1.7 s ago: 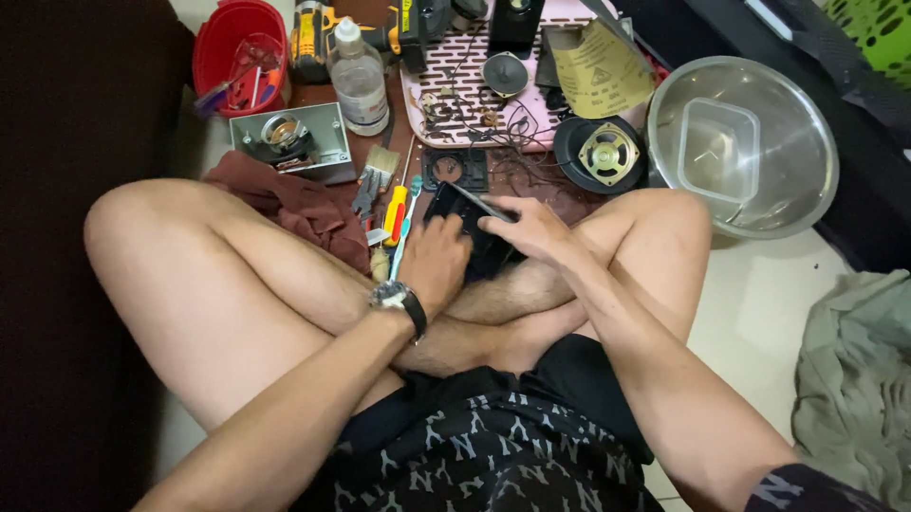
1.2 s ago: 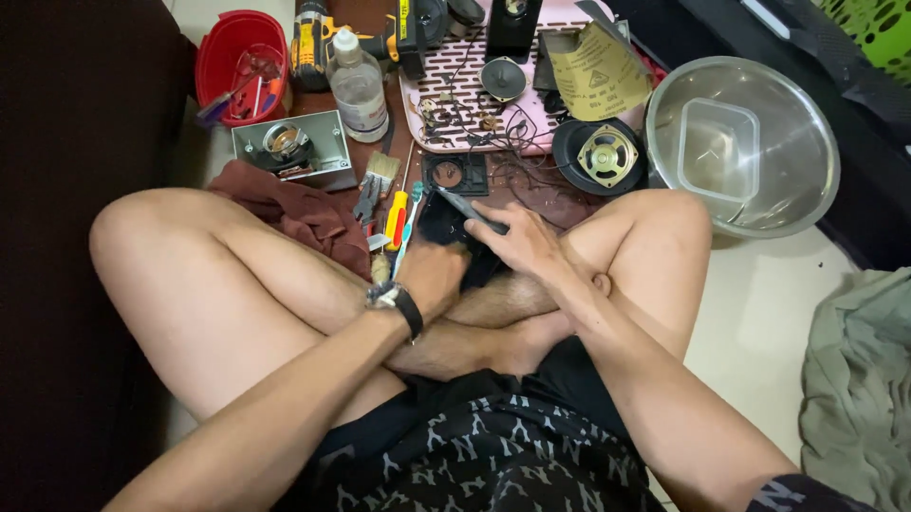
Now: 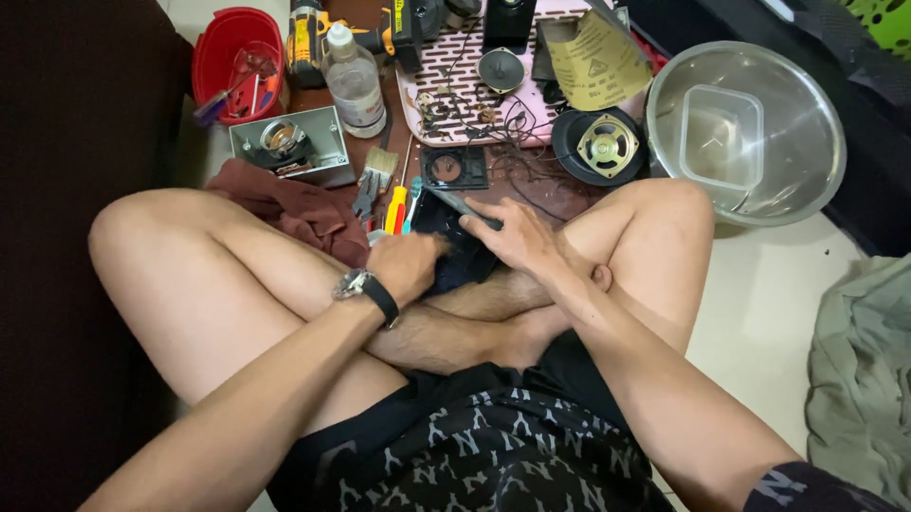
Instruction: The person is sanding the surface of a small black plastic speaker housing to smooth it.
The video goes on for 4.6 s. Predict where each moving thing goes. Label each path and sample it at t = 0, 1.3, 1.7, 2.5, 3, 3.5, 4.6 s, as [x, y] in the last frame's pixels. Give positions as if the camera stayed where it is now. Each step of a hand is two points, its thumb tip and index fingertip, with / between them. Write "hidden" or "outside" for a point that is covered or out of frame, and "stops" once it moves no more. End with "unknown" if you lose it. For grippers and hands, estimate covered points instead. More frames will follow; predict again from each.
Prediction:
black plastic speaker housing: [457, 232] [513, 171] [514, 181] [517, 191] stops
white and teal toothbrush: [411, 206] [411, 206] [413, 209] [464, 202] [643, 172] [796, 174] [801, 156]
left hand: [427, 255]/[432, 261] [420, 228]/[402, 225] [400, 237]/[394, 239] [449, 212]/[445, 228] [573, 188]/[565, 202] [729, 211]/[726, 194] [679, 196]/[678, 213]
right hand: [464, 220]/[464, 199] [536, 158]/[536, 172] [530, 191]/[512, 198] [526, 207]/[565, 199] [561, 217]/[548, 210] [757, 206]/[745, 222] [779, 187]/[760, 201]

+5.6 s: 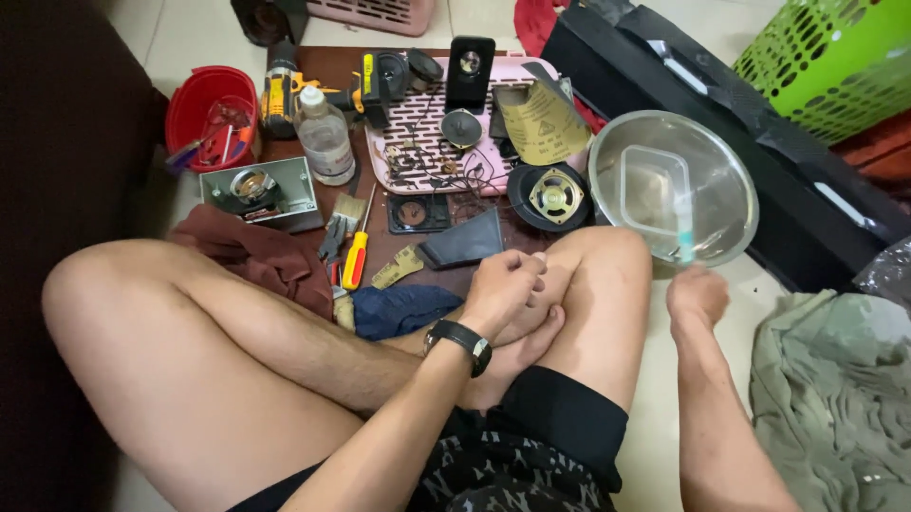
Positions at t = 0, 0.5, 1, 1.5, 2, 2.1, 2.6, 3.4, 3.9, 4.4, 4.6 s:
black plastic speaker housing: [464, 239] [464, 239] [464, 239] [464, 239] [453, 246] [452, 244] [452, 258] stops
white and teal toothbrush: [685, 242] [672, 240] [669, 237] [440, 220] [373, 249] [376, 248] [389, 257] [402, 253] [452, 274] [416, 257] [411, 263]
left hand: [541, 264]/[545, 278] [531, 267]/[534, 280] [524, 263]/[530, 272] [442, 242]/[454, 240] [368, 265]/[377, 254] [371, 264]/[379, 260] [380, 283]/[385, 248] [391, 285]/[403, 253] [429, 313]/[453, 282] [394, 293]/[419, 261] [388, 300]/[412, 271]
right hand: [701, 268]/[692, 283] [684, 266]/[678, 284] [679, 268]/[668, 285] [454, 289]/[455, 288] [479, 269]/[473, 215] [469, 274]/[473, 217] [453, 289]/[482, 231] [449, 294]/[486, 246] stops

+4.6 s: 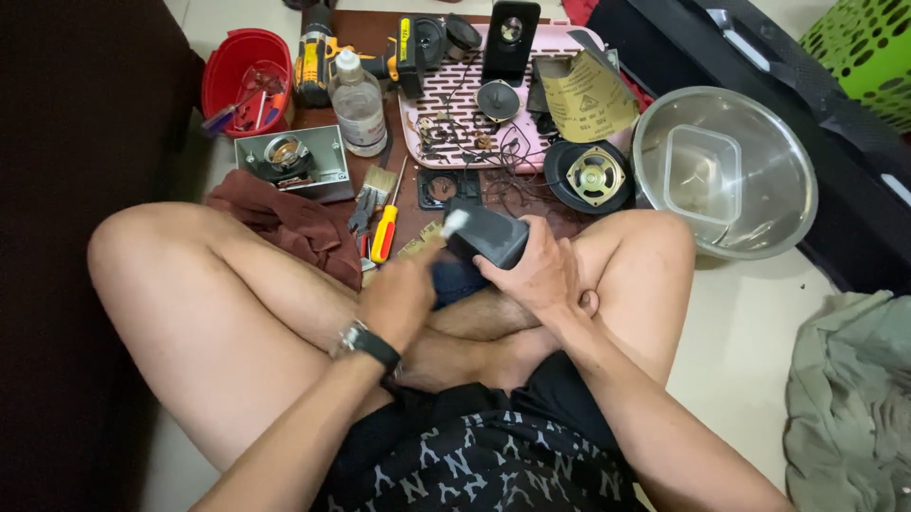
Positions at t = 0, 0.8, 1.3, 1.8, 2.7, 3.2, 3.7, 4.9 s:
white and teal toothbrush: [444, 236] [428, 226] [481, 251] [462, 243] [486, 255] [499, 234] [499, 228] [486, 242]
left hand: [420, 271]/[445, 244] [430, 265]/[428, 224] [454, 286]/[472, 253] [445, 277]/[463, 253] [453, 296]/[478, 261] [474, 277]/[492, 239] [483, 267]/[495, 232] [465, 280]/[483, 245]

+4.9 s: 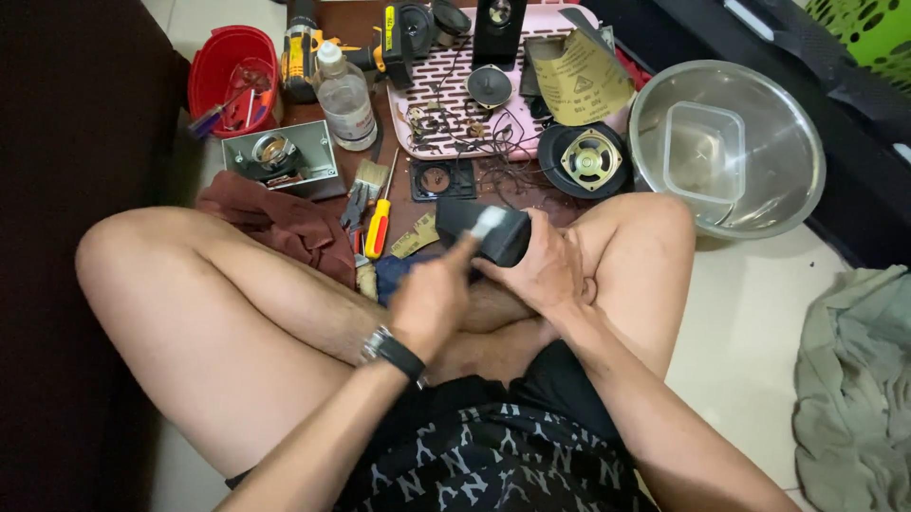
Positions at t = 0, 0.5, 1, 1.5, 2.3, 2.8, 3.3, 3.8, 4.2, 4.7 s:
white and teal toothbrush: [477, 235] [486, 237] [493, 232] [428, 224] [461, 223] [455, 226] [468, 238] [457, 244] [430, 244] [480, 231]
left hand: [456, 275]/[475, 238] [463, 274]/[480, 244] [463, 267]/[488, 234] [419, 251]/[431, 222] [455, 258]/[465, 227] [452, 260]/[460, 231] [467, 280]/[475, 244] [462, 289]/[462, 251] [429, 276]/[427, 248] [474, 277]/[479, 235]
right hand: [478, 265]/[527, 215] [484, 270]/[524, 214] [477, 267]/[524, 216] [495, 186]/[526, 205] [504, 178]/[517, 203] stops

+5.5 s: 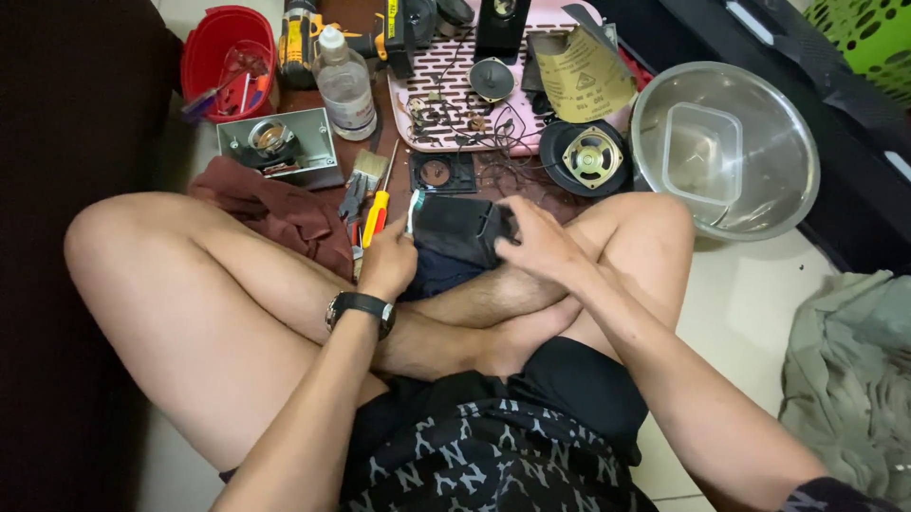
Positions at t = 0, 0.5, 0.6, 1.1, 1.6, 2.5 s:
black plastic speaker housing: [460, 229] [475, 199] [476, 207] [468, 218] [470, 219] [485, 219]
white and teal toothbrush: [410, 222] [418, 213] [428, 219] [479, 221] [418, 230] [438, 230]
left hand: [409, 234]/[410, 215] [411, 239]/[413, 209] [421, 246]/[426, 217] [477, 265]/[483, 226] [416, 260]/[422, 233] [435, 260]/[440, 233]
right hand: [493, 247]/[497, 203] [483, 193]/[508, 194] [477, 198]/[512, 215] [491, 203]/[517, 222] [488, 207]/[519, 216] [498, 209]/[534, 209]

